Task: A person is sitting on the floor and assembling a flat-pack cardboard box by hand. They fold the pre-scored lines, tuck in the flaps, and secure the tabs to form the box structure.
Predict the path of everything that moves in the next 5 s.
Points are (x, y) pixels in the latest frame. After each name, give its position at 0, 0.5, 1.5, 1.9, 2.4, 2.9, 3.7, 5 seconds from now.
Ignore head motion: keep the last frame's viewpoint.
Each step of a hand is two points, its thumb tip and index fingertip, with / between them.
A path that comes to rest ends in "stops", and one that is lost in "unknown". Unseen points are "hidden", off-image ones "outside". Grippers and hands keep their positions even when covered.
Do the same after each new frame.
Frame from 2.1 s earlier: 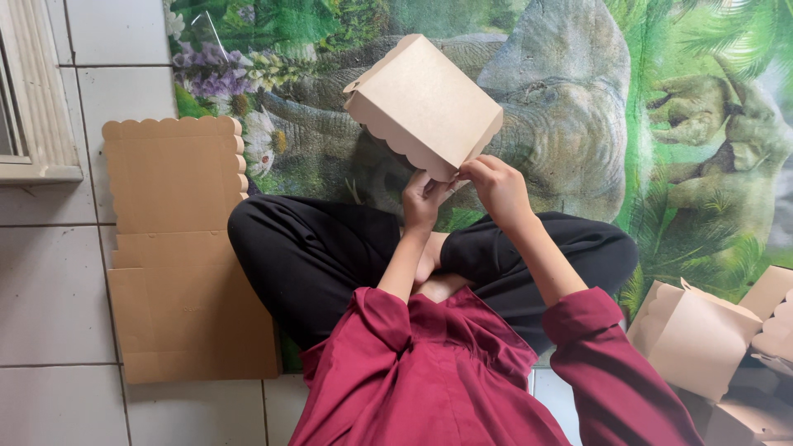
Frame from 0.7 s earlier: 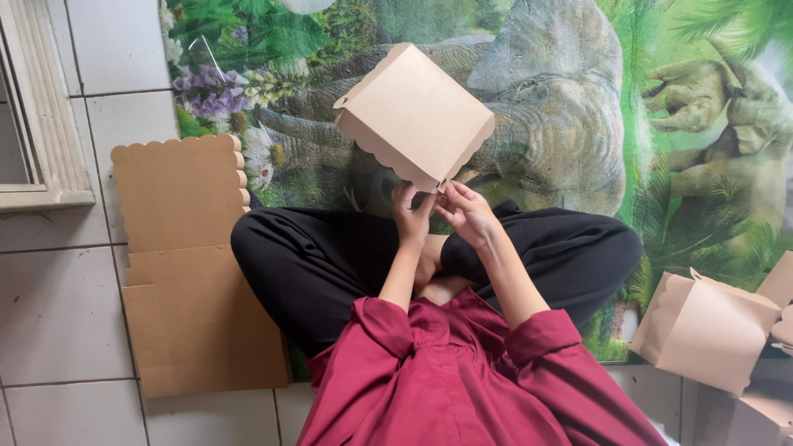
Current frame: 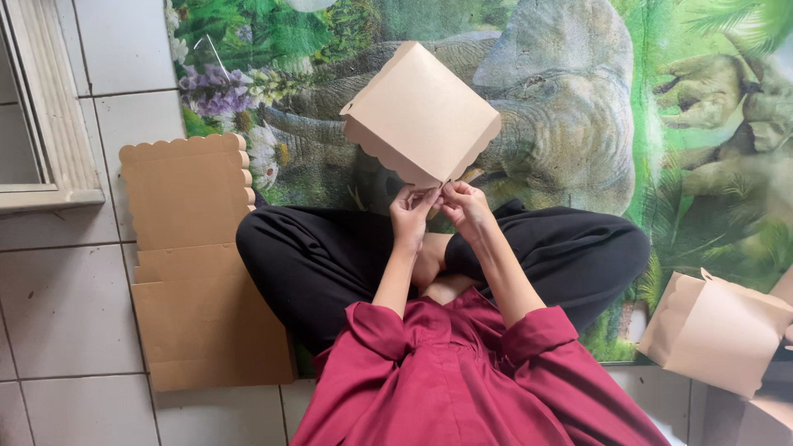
kraft cardboard box with scalloped lid: (421, 114) (420, 112) (412, 113) (413, 112) (407, 110) (415, 112) (423, 113) (446, 120)
left hand: (440, 189)/(430, 188) (440, 185)/(431, 184) (447, 178)/(441, 176) (450, 178)/(446, 176) (441, 177)/(432, 177) (443, 182)/(432, 183) (368, 197)/(360, 192) (405, 171)/(410, 172)
right hand: (441, 185)/(443, 189) (452, 180)/(452, 182) (459, 173)/(455, 172) (458, 177)/(454, 177) (460, 195)/(446, 178) (446, 178)/(448, 183) (475, 169)/(471, 163) (523, 132)/(526, 125)

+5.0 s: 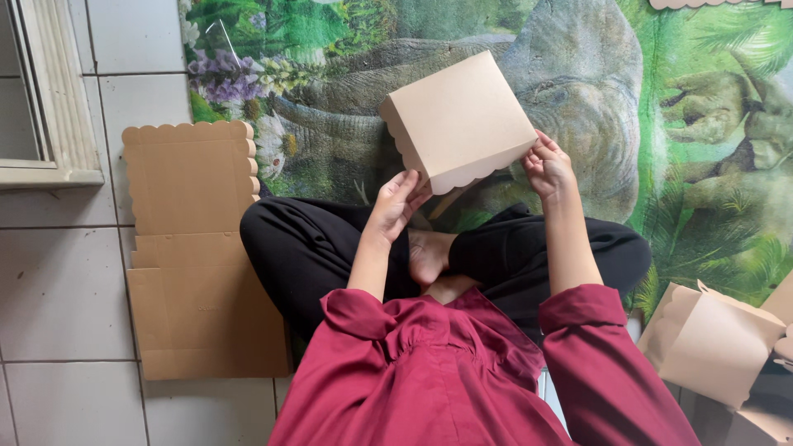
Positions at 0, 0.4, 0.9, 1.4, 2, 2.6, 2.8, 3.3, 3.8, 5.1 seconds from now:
left hand: (416, 170)/(420, 171) (434, 183)/(427, 180) (418, 192)/(420, 185) (416, 185)/(417, 186) (424, 182)/(422, 184) (423, 183)/(418, 188) (426, 191)/(421, 192) (429, 191)/(425, 189) (422, 186)/(418, 186) (435, 196)/(432, 194)
right hand: (533, 138)/(536, 132) (437, 202)/(450, 193) (427, 193)/(438, 191) (434, 193)/(438, 191) (435, 189)/(442, 191) (436, 193)/(440, 189) (439, 192)/(445, 192) (439, 187)/(442, 188) (434, 189)/(436, 182) (448, 187)/(453, 186)

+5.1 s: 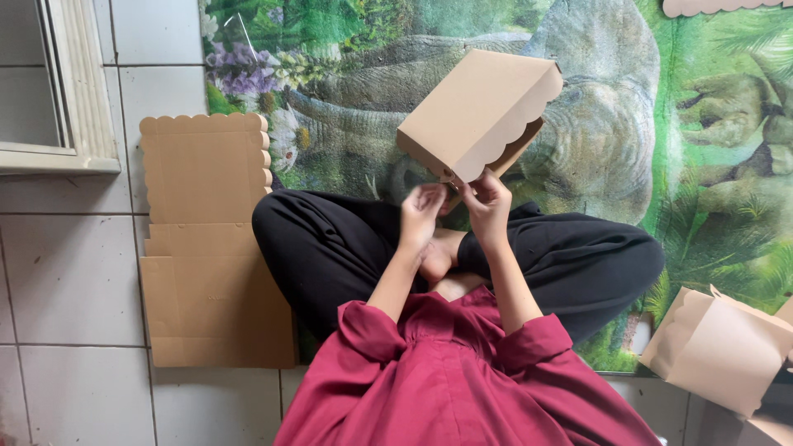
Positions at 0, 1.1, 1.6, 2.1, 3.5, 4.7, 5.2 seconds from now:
kraft cardboard box with scalloped lid: (478, 116) (473, 119) (473, 121) (471, 121) (454, 113) stops
left hand: (446, 190)/(443, 189) (435, 183)/(442, 184) (448, 188)/(444, 188) (443, 188)/(442, 188) (426, 178)/(418, 175) stops
right hand: (460, 181)/(465, 181) (456, 192)/(462, 188) (445, 207)/(460, 195) (450, 191)/(475, 182) (513, 122)/(523, 119) (528, 118)/(525, 112) (536, 121)/(529, 114)

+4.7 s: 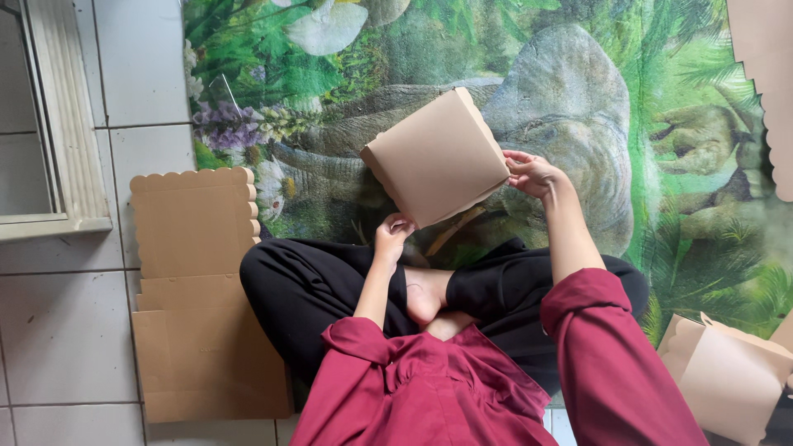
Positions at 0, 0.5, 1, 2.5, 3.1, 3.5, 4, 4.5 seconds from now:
kraft cardboard box with scalloped lid: (436, 157) (439, 159) (434, 157) (433, 151) (440, 180) (436, 164) stops
left hand: (415, 223)/(408, 216) (410, 224)/(405, 216) (407, 221)/(402, 213) (397, 208)/(403, 179) (407, 192)/(378, 166) (407, 155)/(386, 141) (402, 158)/(389, 138) (400, 214)/(385, 178)
right hand: (506, 159)/(503, 153) (511, 168)/(504, 160) (501, 171)/(501, 163) (472, 196)/(476, 169) (452, 210)/(478, 203) (474, 156)/(490, 126) (472, 175)/(479, 146) (467, 221)/(482, 164)

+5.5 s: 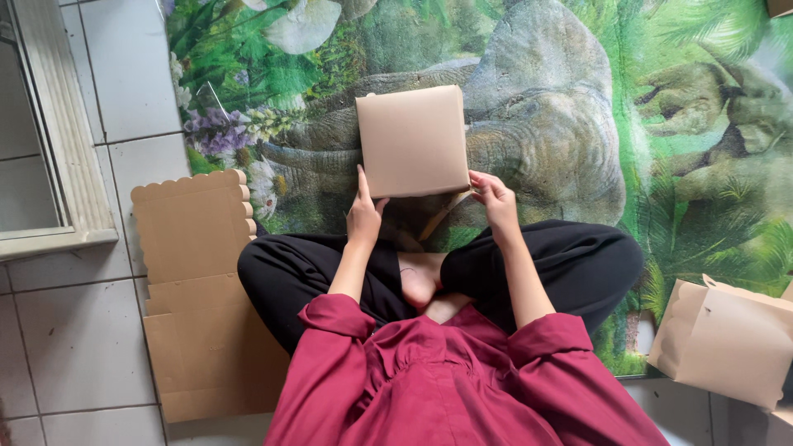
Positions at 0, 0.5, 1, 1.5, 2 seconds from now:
left hand: (386, 200)/(358, 168) (387, 200)/(359, 168) (390, 202)/(364, 170) (393, 200)/(369, 174) (404, 206)/(371, 171)
right hand: (480, 178)/(470, 173) (470, 177)/(473, 170) (472, 179)/(480, 173) (481, 173)/(474, 170) (464, 182)/(466, 166)

